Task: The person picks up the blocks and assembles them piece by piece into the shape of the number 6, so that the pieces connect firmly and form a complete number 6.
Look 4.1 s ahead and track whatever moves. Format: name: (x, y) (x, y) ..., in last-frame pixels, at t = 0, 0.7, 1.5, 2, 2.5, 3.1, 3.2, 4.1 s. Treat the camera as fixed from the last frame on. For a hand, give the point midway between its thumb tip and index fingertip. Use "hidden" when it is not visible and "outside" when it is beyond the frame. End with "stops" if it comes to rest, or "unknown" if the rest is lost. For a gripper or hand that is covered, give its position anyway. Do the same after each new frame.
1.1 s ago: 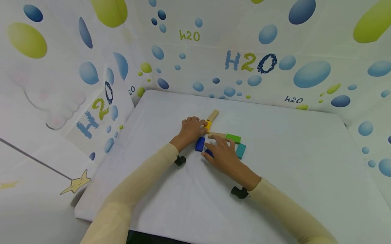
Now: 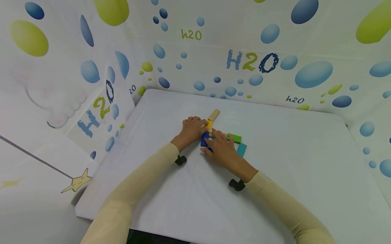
right hand: (198, 144) (198, 144) (207, 154) (206, 153) (205, 153) (217, 149) (221, 154) (223, 160)

